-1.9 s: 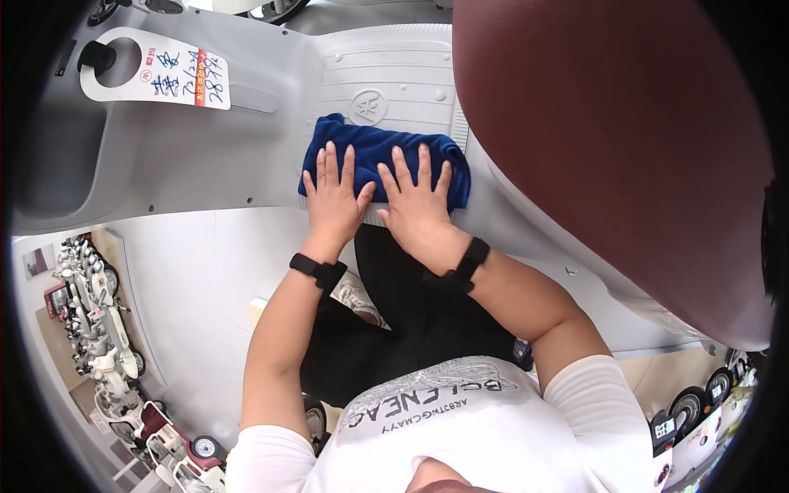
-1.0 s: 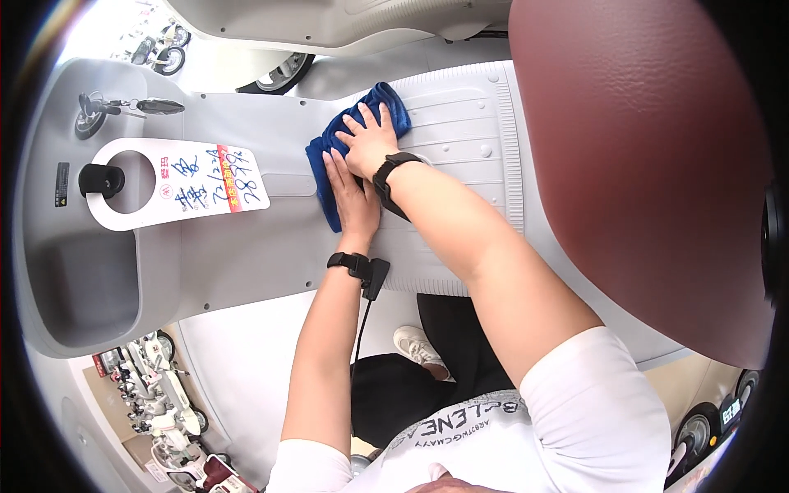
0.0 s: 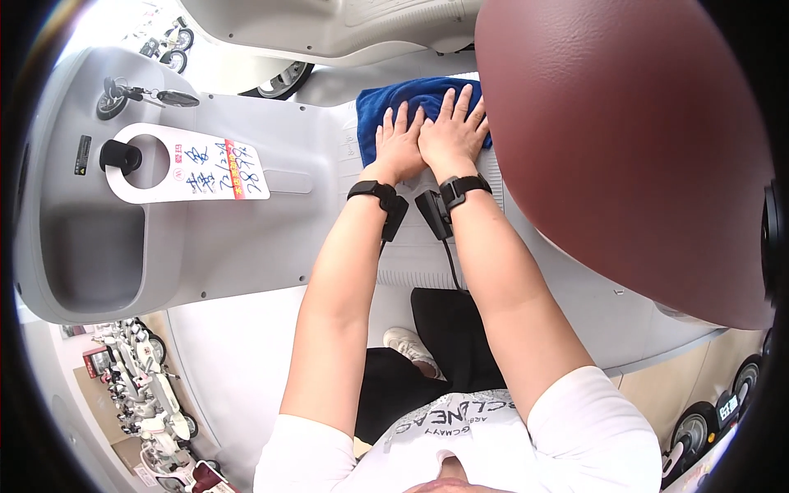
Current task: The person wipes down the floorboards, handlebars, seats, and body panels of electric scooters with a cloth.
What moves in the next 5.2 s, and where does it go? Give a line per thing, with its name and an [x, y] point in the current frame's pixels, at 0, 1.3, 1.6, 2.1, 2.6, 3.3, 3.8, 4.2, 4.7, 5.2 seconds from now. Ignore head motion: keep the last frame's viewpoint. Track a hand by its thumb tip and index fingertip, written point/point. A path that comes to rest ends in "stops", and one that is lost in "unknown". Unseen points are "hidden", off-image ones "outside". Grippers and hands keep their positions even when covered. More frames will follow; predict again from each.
blue cleaning cloth: [419, 108] [401, 177] [409, 232] [345, 200] [346, 222] [456, 251] [370, 224] [360, 237] [194, 235] [300, 242]
left hand: [440, 151]/[421, 109] [429, 231]/[397, 191] [427, 305]/[406, 263] [372, 242]/[343, 221] [384, 257]/[352, 239] [461, 297]/[457, 266] [383, 249]/[355, 222] [350, 262]/[335, 244] [216, 270]/[188, 272] [305, 273]/[290, 245]
right hand: [430, 118]/[455, 89] [411, 204]/[404, 169] [427, 274]/[410, 240] [350, 221]/[341, 195] [351, 242]/[337, 220] [498, 276]/[484, 258] [377, 244]/[356, 216] [362, 249]/[343, 240] [215, 264]/[197, 274] [328, 247]/[297, 247]

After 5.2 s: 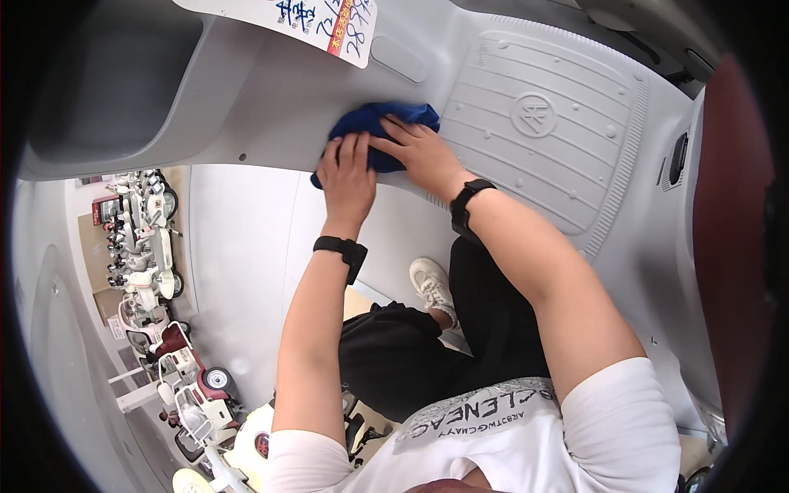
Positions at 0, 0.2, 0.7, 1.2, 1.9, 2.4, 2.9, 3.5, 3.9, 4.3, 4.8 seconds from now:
blue cleaning cloth: [376, 136] [395, 138] [340, 50] [421, 97] [422, 99] [422, 101] [422, 100] [386, 163] [445, 64] [439, 85] [427, 110]
pink and white hanging price tag: [302, 17] [302, 17] [302, 17] [302, 17] [535, 88] [523, 90] [519, 91] [395, 9] outside outside outside
left hand: [367, 170]/[364, 134] [390, 172]/[392, 134] [319, 84]/[338, 44] [401, 133]/[431, 100] [416, 165]/[423, 120] [419, 164]/[422, 119] [422, 164]/[424, 119] [442, 162]/[434, 132] [452, 159]/[445, 135] [443, 146]/[423, 115] [424, 177]/[436, 134]
right hand: [406, 152]/[372, 139] [418, 152]/[397, 136] [367, 63]/[339, 33] [442, 106]/[431, 97] [570, 75]/[614, 51] [558, 82]/[583, 62] [561, 91]/[588, 58] outside outside [303, 51]/[281, 4] [469, 141]/[463, 110]

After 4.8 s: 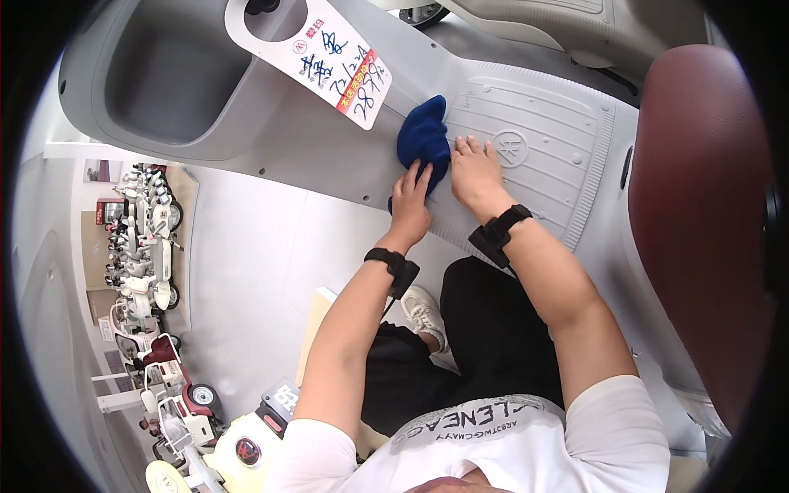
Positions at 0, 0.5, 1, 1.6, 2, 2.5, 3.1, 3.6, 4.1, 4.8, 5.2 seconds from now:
blue cleaning cloth: [423, 145] [489, 207] [503, 139] [518, 167] [525, 202] [521, 193] [529, 185] [497, 188] [444, 200] [452, 206] [399, 299]
left hand: [418, 205]/[430, 167] [483, 239]/[487, 210] [498, 172]/[513, 143] [484, 251]/[495, 217] [479, 280]/[497, 247] [481, 273]/[496, 232] [492, 248]/[508, 225] [468, 239]/[476, 230] [442, 291]/[437, 268] [447, 322]/[454, 297] [305, 352]/[310, 331]
right hand: [458, 174]/[454, 147] [471, 169]/[466, 145] [521, 91]/[535, 80] [481, 165]/[479, 144] [488, 213]/[498, 184] [483, 204]/[496, 168] [495, 198]/[507, 158] [465, 205]/[479, 161] [433, 218]/[416, 171] [446, 229]/[433, 183] [398, 279]/[409, 255]

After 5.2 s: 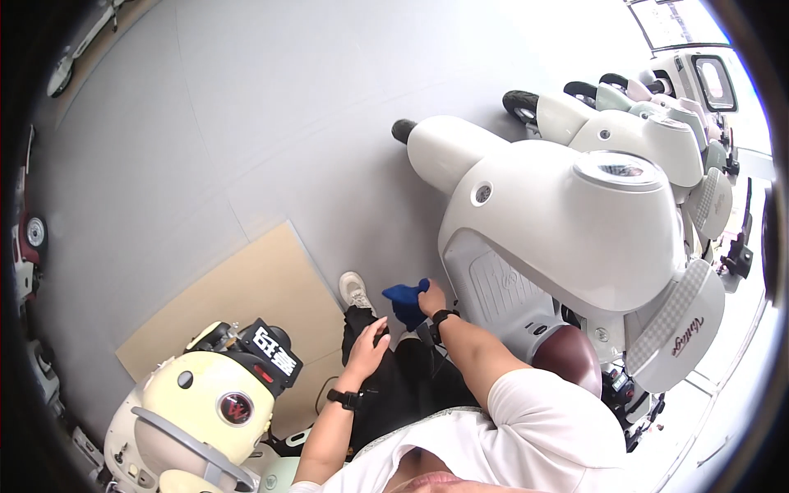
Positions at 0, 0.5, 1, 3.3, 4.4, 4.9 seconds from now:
blue cleaning cloth: [408, 302] [362, 261] [424, 94] [657, 31] [687, 61] [697, 82]
left hand: [386, 338]/[383, 320] [282, 340]/[282, 330] [228, 134]/[233, 132] unknown
right hand: [420, 293]/[427, 279] [370, 245]/[371, 240] [442, 76]/[440, 88] [659, 33]/[663, 37] [690, 64]/[687, 69] [696, 80]/[692, 84]

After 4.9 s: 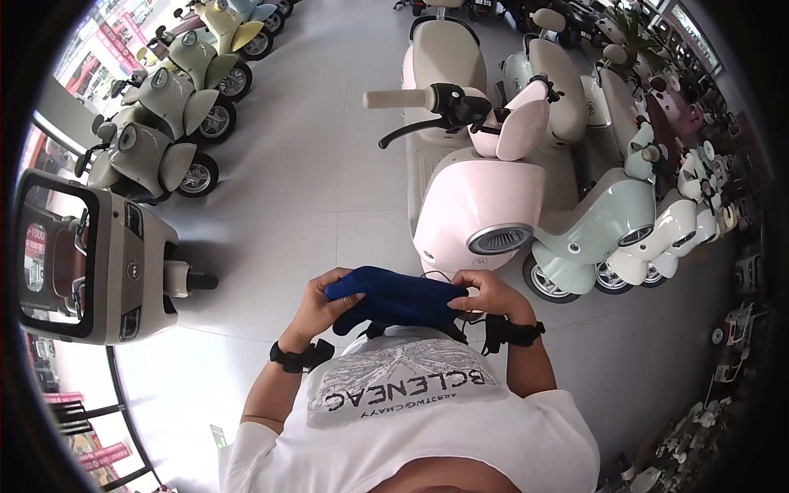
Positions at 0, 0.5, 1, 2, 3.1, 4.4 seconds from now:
blue cleaning cloth: [394, 299] [388, 110] [421, 130] [412, 158] [394, 150] [412, 108]
left hand: [362, 293]/[362, 281] [353, 93]/[346, 56] [412, 121]/[437, 103] [424, 125]/[447, 138] [397, 122]/[428, 134] [407, 104]/[421, 101]
right hand: [449, 306]/[448, 294] [475, 125]/[485, 119] [432, 136]/[449, 118] [443, 170]/[468, 177] [422, 177]/[445, 165] [404, 119]/[418, 109]

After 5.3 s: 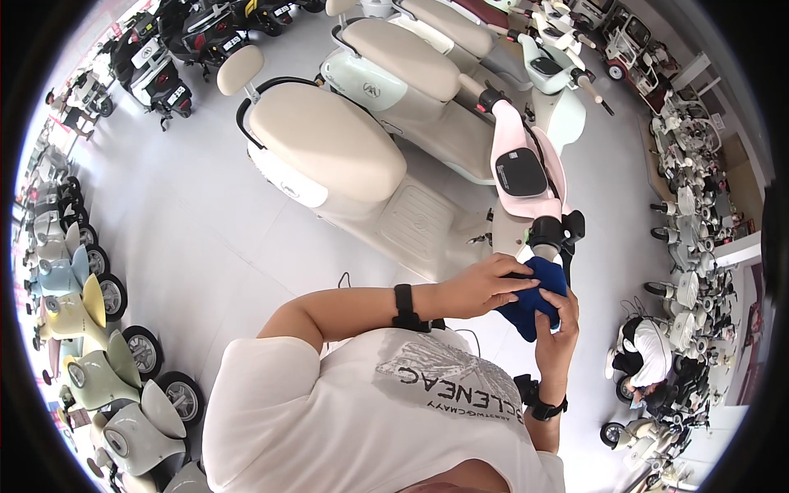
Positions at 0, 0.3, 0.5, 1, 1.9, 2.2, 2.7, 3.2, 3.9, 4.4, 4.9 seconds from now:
blue cleaning cloth: [535, 296] [526, 314] [558, 294] [558, 227] [547, 300] [522, 313] [466, 326] [420, 261] [311, 162] [343, 154] [366, 145]
left hand: [510, 303]/[536, 283] [494, 319]/[521, 307] [535, 285]/[554, 270] [548, 215]/[555, 204] [513, 299]/[537, 291] [481, 319]/[504, 312] [450, 296]/[456, 293] [416, 231]/[418, 246] [298, 149]/[306, 148] [326, 162]/[338, 148] [368, 138]/[376, 129]
right hand: [541, 318]/[541, 294] [536, 342]/[533, 318] [579, 315]/[580, 287] [576, 232]/[575, 213] [553, 333]/[551, 311] [531, 347]/[524, 322] [475, 338]/[479, 318] [453, 253]/[445, 250] [322, 175]/[327, 167] [343, 160]/[358, 144] [377, 142]/[388, 141]

